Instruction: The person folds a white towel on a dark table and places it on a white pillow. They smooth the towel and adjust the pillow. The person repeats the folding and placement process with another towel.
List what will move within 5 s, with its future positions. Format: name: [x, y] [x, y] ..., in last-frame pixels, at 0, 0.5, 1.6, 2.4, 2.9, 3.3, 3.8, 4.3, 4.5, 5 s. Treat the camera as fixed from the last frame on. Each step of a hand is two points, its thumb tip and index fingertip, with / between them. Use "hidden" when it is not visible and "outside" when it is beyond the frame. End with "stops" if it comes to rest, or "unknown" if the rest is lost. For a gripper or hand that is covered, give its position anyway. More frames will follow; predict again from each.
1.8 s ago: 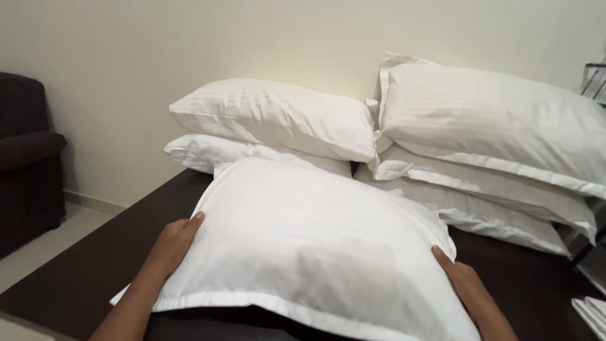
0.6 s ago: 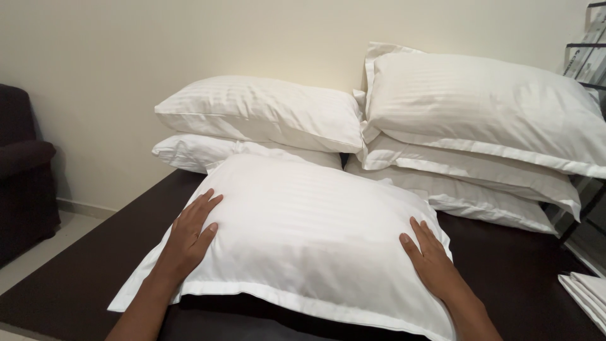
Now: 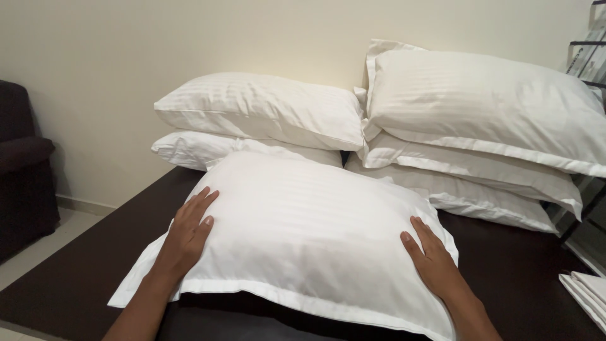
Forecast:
white pillow with flanged border: [308, 235] [307, 235] [264, 229] [213, 198] [271, 77] [275, 87] [265, 88] [243, 84] stops
left hand: [211, 219]/[217, 193] [211, 219]/[215, 193] [151, 204]/[145, 195] [66, 164]/[75, 167] [163, 55]/[139, 29] [189, 55]/[179, 30] [231, 61]/[234, 42] [380, 102]/[385, 99] [415, 175]/[417, 174] [376, 193]/[373, 181]
right hand: [403, 236]/[413, 220] [403, 237]/[412, 221] [365, 226]/[378, 248] [320, 161]/[328, 151] [356, 32]/[362, 36] [357, 69]/[360, 78] [351, 62]/[360, 81] [527, 90]/[535, 99] [571, 158]/[574, 168] [490, 210]/[483, 219]

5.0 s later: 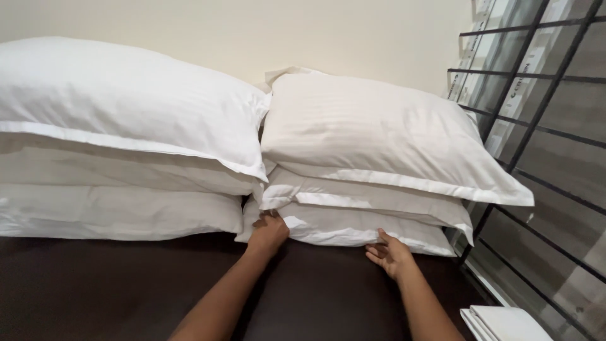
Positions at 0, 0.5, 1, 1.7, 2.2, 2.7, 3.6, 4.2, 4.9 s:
white striped pillow without border: [350, 229] [352, 227] [350, 228] [349, 227] [352, 228] [349, 231] [344, 220] [350, 211] [376, 259]
cream pillow with flanged border: [374, 133] [374, 133] [374, 133] [374, 133] [374, 133] [374, 133] [373, 128] [371, 122] [360, 141]
off-white pillow with flanged border: [367, 196] [367, 196] [367, 196] [367, 196] [367, 196] [367, 196] [362, 189] [364, 180] [364, 192]
left hand: [274, 224]/[271, 212] [277, 224]/[274, 226] [278, 223]/[277, 226] [296, 218]/[299, 216] [270, 231]/[272, 229] [293, 241]/[290, 234] [333, 202]/[355, 149] [328, 157]/[333, 132] [323, 183]/[324, 156]
right hand: [380, 230]/[376, 238] [382, 232]/[378, 238] [377, 240]/[379, 244] [381, 245]/[379, 243] [381, 233]/[375, 243] [344, 217]/[338, 221] [357, 204]/[359, 208] [367, 205]/[373, 212] [437, 224]/[427, 223]

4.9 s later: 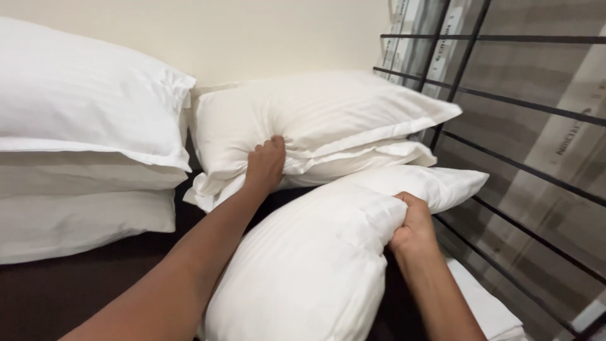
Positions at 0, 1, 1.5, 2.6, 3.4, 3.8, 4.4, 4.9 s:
white striped pillow without border: [331, 242] [258, 283] [173, 328] [168, 314] [183, 308] [158, 316] [149, 322] [165, 317]
cream pillow with flanged border: [312, 118] [286, 146] stops
off-white pillow with flanged border: [322, 170] [310, 192] [301, 209] stops
left hand: [278, 167]/[275, 139] [237, 176]/[250, 187] [221, 230]/[203, 231] [146, 237]/[151, 231] [65, 222]/[64, 224] [238, 266]/[225, 234] [215, 295]/[224, 248] [120, 249]/[113, 232]
right hand: [393, 193]/[384, 193] [347, 257]/[339, 210] outside [206, 228]/[221, 220] [291, 214]/[311, 219] stops

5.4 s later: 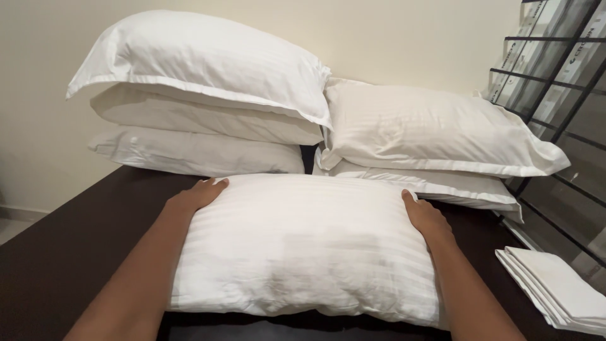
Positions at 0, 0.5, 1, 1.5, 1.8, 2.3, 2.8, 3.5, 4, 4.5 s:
white striped pillow without border: [303, 244] [301, 242] [307, 238] [305, 241] [306, 232] [303, 238] stops
left hand: [226, 182]/[213, 177] [328, 191]/[320, 180] [312, 181]/[306, 172] [311, 178]/[294, 162] [316, 189]/[290, 157] [315, 179]/[290, 155] [313, 180]/[294, 158] [326, 188]/[320, 164] [322, 198]/[318, 180] [373, 194]/[354, 187]
right hand: [404, 193]/[415, 202] [339, 193]/[349, 177] [319, 225]/[335, 197] [333, 206]/[352, 226] [325, 193]/[351, 172] [320, 228]/[341, 191] [320, 215]/[345, 183] [351, 198]/[377, 174] [354, 203]/[371, 190] [437, 211]/[443, 207]

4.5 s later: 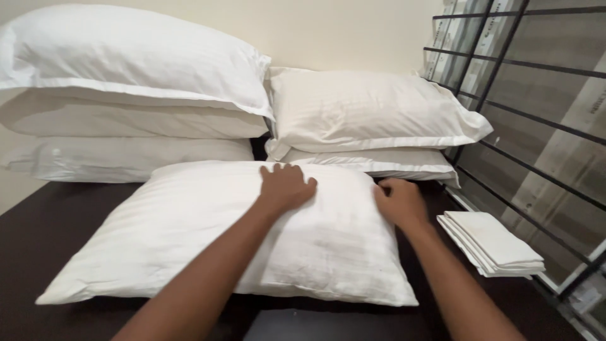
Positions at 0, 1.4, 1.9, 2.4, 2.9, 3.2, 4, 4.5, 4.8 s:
folded white towel: [492, 239] [514, 235] [508, 216] [437, 200] [297, 176] [268, 184] [261, 183] stops
left hand: [312, 180]/[296, 174] [471, 220]/[458, 208] [480, 193]/[474, 186] [421, 161]/[417, 155] [280, 145]/[281, 143] [254, 158]/[256, 159] [253, 168]/[251, 150] [255, 175]/[253, 153] [259, 173]/[254, 156]
right hand: [374, 189]/[380, 185] [474, 227]/[485, 214] [528, 212]/[547, 213] [451, 196]/[439, 196] [314, 166]/[311, 174] [284, 174]/[299, 191] [262, 220]/[262, 182] [263, 212]/[264, 175] [257, 214]/[270, 164]

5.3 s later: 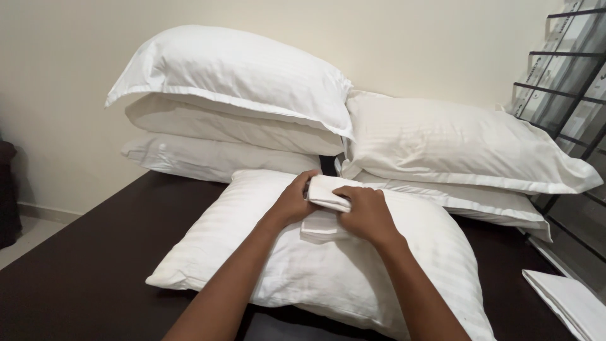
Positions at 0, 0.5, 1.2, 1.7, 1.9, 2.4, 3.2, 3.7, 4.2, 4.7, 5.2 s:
folded white towel: [331, 204] [337, 208] [339, 177] [342, 198] [340, 199] [338, 198] [348, 199] [342, 198] [345, 201] [339, 198] [340, 195]
left hand: [326, 204]/[319, 173] [326, 211]/[295, 193] [277, 147]/[274, 154] [305, 168]/[299, 154] [350, 191]/[356, 171] [317, 189]/[306, 172] [302, 166]/[304, 147] [386, 214]/[385, 193] [312, 185]/[302, 169] [278, 173]/[257, 170] [394, 212]/[397, 196]
right hand: [342, 215]/[334, 193] [342, 210]/[347, 201] [409, 181]/[406, 186] [402, 191]/[415, 188] [347, 188]/[350, 171] [363, 199]/[377, 187] [402, 203]/[415, 194] [405, 204]/[417, 194] [405, 203]/[417, 195] [406, 202]/[415, 194] [430, 223]/[423, 194]

